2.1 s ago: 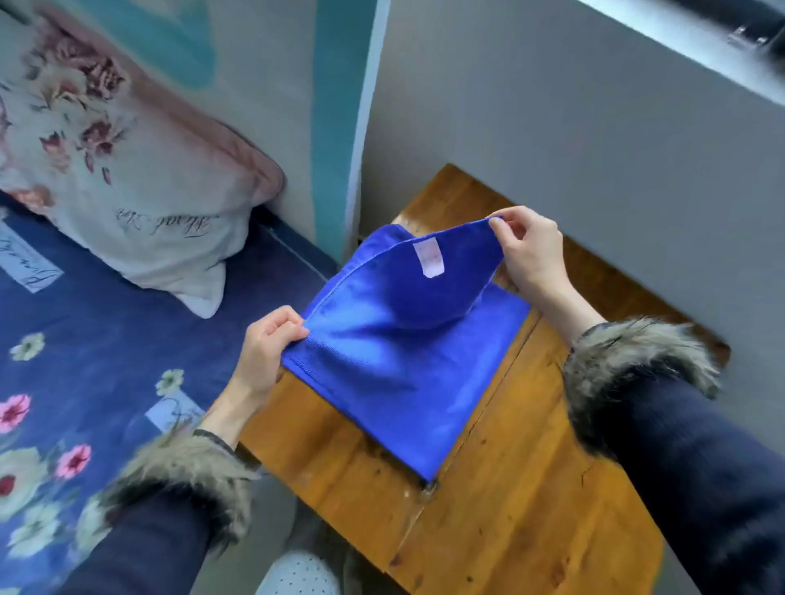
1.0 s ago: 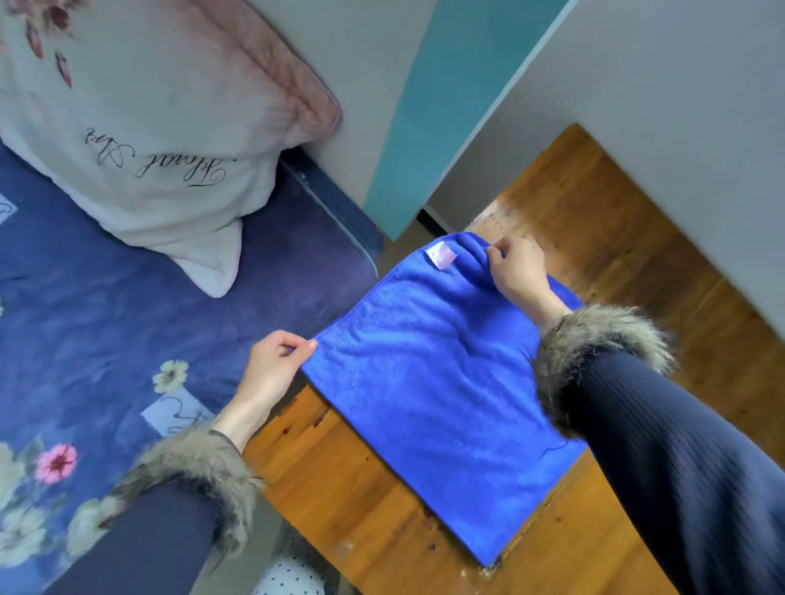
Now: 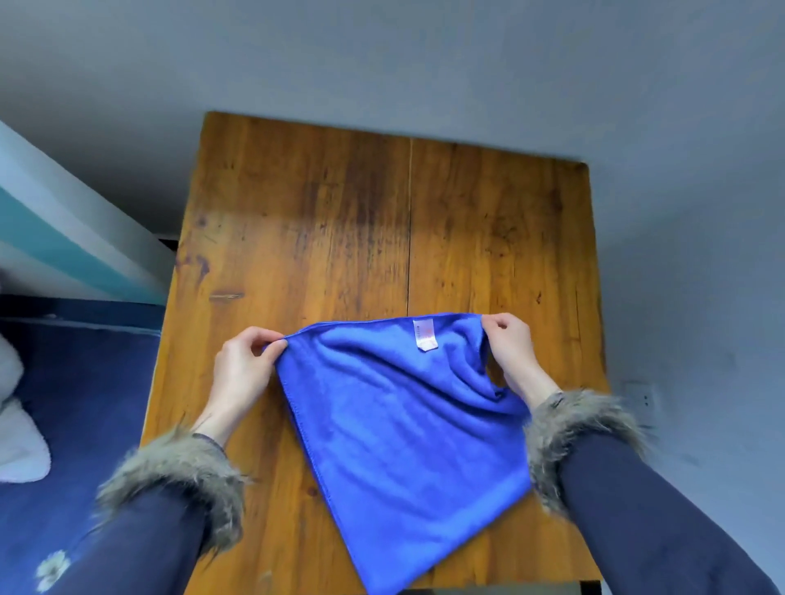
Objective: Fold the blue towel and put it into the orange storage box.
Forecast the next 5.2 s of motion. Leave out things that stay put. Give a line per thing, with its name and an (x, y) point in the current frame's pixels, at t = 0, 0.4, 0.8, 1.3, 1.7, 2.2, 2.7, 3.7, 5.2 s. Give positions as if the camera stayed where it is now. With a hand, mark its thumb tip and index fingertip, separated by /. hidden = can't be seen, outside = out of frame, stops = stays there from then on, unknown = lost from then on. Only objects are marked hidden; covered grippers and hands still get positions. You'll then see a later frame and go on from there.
blue towel: (405, 436) (416, 422) (430, 417) (427, 420) (485, 274) (538, 252) (459, 271) (432, 400) (416, 352)
left hand: (281, 341)/(285, 341) (271, 346)/(274, 348) (282, 337)/(286, 339) (247, 316)/(257, 322) (180, 114)/(190, 105) (111, 74)/(148, 43) (149, 16)/(186, 18) (289, 422)/(296, 428) (397, 357)/(401, 323)
right hand: (486, 318)/(478, 321) (475, 292)/(472, 295) (485, 282)/(477, 288) (573, 286)/(571, 294) (784, 159)/outside outside outside/(743, 109) (578, 410)/(570, 422) (450, 331)/(457, 304)

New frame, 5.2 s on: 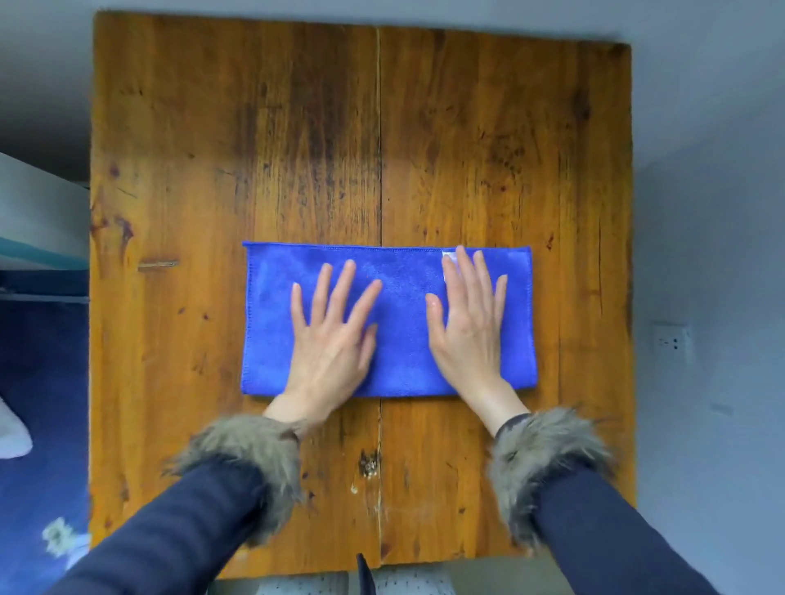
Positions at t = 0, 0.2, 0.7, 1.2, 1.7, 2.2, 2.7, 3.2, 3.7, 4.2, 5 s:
blue towel: (390, 321) (390, 318) (386, 321) (386, 326) (387, 323) (389, 326) (392, 330) (471, 334) (469, 311) (479, 322) (468, 322)
left hand: (367, 328)/(371, 286) (377, 312)/(375, 270) (292, 337)/(287, 292) (244, 344)/(224, 334) (268, 340)/(250, 340) (275, 337)/(258, 343) (282, 340)/(283, 312) (461, 310)/(456, 279) (526, 322)/(512, 294) (482, 317)/(499, 299) (473, 317)/(476, 272)
right hand: (430, 295)/(441, 259) (443, 297)/(454, 258) (473, 340)/(493, 295) (443, 313)/(470, 266) (352, 338)/(368, 285) (336, 343)/(352, 291) (345, 336)/(351, 290) (530, 357)/(518, 341) (543, 352)/(523, 341) (519, 352)/(526, 343) (494, 298)/(494, 266)

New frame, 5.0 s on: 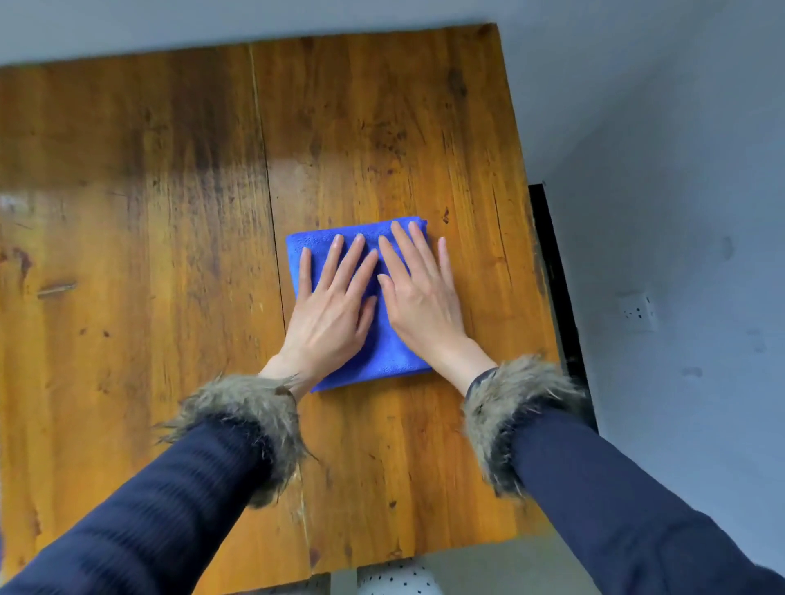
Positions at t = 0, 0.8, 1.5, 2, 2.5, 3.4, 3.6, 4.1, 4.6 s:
blue towel: (368, 304) (369, 305) (369, 302) (338, 325) outside outside outside outside outside
left hand: (371, 298)/(370, 253) (362, 299)/(357, 254) (314, 295)/(303, 297) (281, 332)/(284, 332) outside outside outside outside outside
right hand: (385, 275)/(387, 245) (393, 280)/(397, 241) (416, 288)/(421, 302) (382, 304)/(385, 301) (58, 542)/(49, 564) outside outside outside outside

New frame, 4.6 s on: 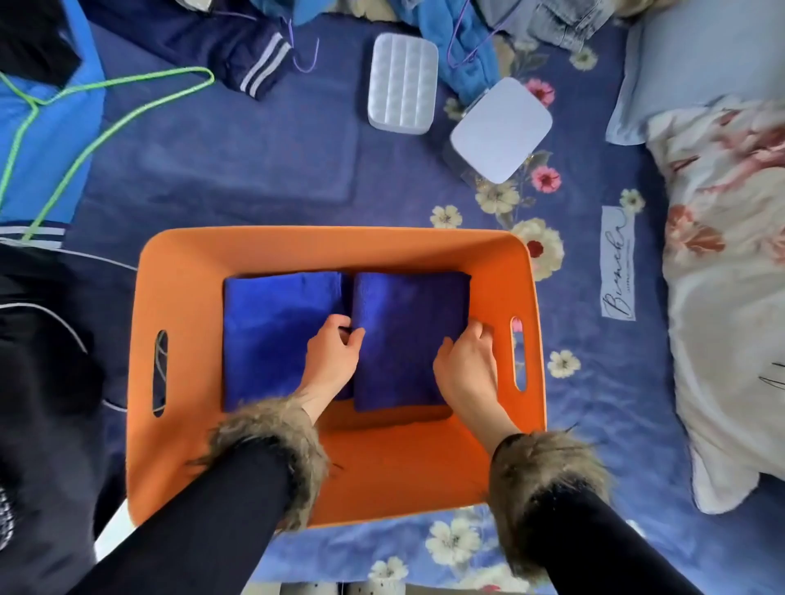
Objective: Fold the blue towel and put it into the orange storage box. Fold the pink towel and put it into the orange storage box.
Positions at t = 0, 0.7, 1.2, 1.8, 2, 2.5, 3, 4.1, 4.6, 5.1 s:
left hand: (362, 327)/(353, 320) (363, 386)/(355, 340) outside unknown
right hand: (453, 341)/(470, 323) (408, 384)/(416, 344) outside unknown

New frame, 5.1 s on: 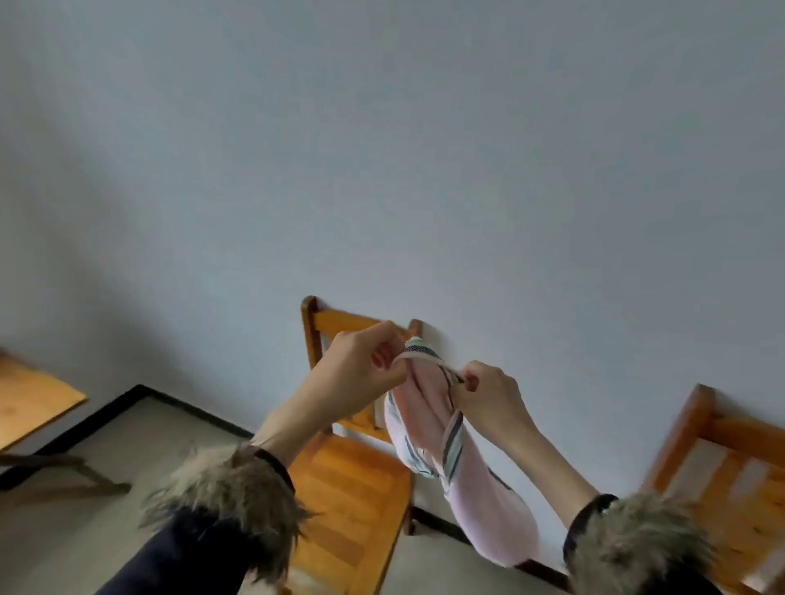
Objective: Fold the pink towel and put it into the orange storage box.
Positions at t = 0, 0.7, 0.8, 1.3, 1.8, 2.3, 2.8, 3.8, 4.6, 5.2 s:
pink towel with striped border: (454, 454) outside outside outside outside outside outside outside outside outside
left hand: (403, 363)/(405, 365) outside outside outside outside outside outside outside outside outside
right hand: (465, 385)/(465, 395) outside outside outside outside outside outside outside outside outside

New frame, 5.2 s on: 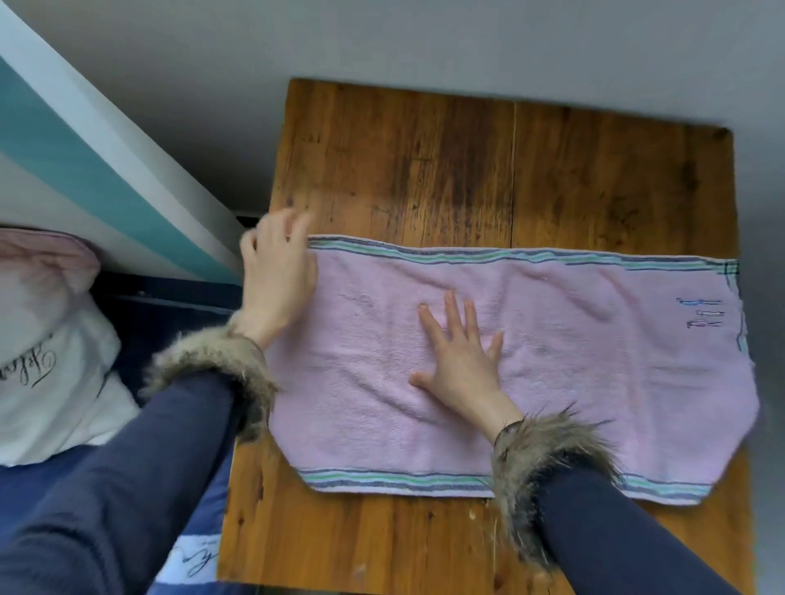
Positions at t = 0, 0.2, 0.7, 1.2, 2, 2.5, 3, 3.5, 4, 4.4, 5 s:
pink towel with striped border: (497, 368) (497, 372) (497, 366) (487, 375) (487, 375) (512, 380) (519, 385) (523, 386) (493, 398) (427, 382) (411, 367)
left hand: (301, 256)/(304, 218) (324, 350)/(314, 314) (293, 406)/(285, 416) (242, 432)/(220, 412) (545, 467)/(557, 413) (576, 466)/(590, 392) (582, 470)/(592, 393) (578, 465)/(593, 393) (579, 435)/(580, 413) (391, 433)/(413, 425) (395, 428)/(369, 413)
right hand: (409, 373)/(423, 301) (412, 370)/(423, 301) (353, 445)/(353, 369) (351, 439)/(352, 370) (707, 450)/(708, 430) (750, 429)/(763, 446) (768, 433)/(763, 432) outside/(782, 459) (743, 419)/(740, 434) (462, 411)/(461, 423) (498, 319)/(495, 306)

